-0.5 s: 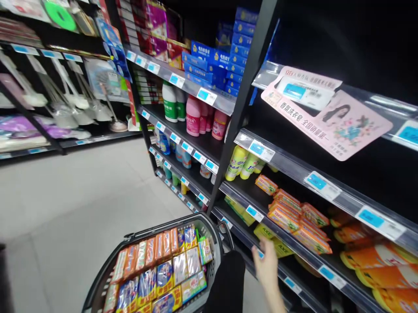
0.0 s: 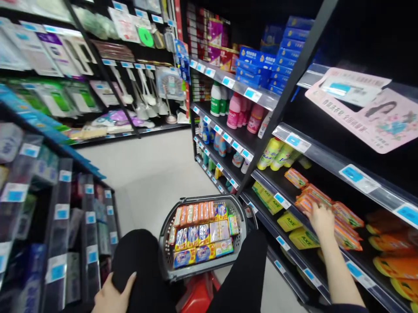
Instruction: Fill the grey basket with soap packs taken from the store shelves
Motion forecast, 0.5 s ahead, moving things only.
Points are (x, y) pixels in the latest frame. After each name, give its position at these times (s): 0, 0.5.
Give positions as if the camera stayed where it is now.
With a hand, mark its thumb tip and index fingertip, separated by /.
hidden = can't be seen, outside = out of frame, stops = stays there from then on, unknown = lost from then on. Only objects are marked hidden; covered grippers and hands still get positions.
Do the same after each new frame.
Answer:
orange soap pack: (307, 206) (288, 258)
right hand: (307, 210)/(312, 206) (281, 237)/(268, 239)

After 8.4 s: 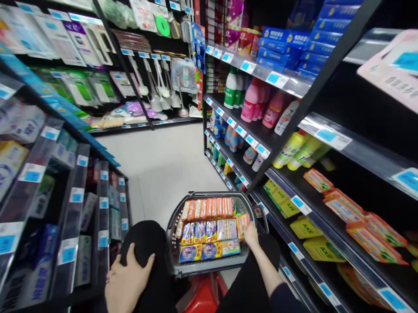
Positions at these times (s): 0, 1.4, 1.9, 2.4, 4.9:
orange soap pack: (372, 243) (372, 243) (366, 236) hidden hidden
left hand: (148, 252)/(129, 247) (155, 241)/(143, 231) unknown
right hand: (245, 226)/(247, 226) (287, 218)/(286, 217) (372, 239)/(384, 234) unknown

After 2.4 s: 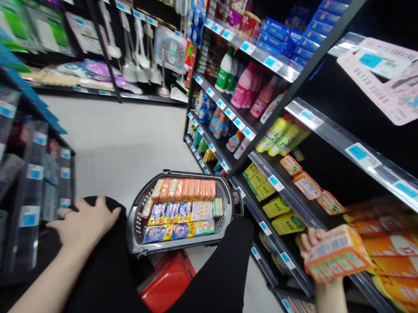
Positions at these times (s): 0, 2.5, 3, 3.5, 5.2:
orange soap pack: (307, 185) (304, 184) (294, 204) (271, 249) hidden

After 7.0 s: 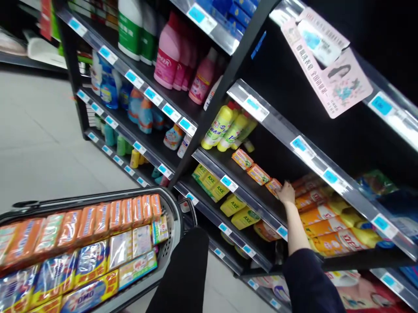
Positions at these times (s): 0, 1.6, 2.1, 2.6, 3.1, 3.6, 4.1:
orange soap pack: (275, 187) outside outside outside outside outside outside
right hand: (276, 188)/(284, 180) outside/(10, 302) outside outside/(3, 305) outside outside outside

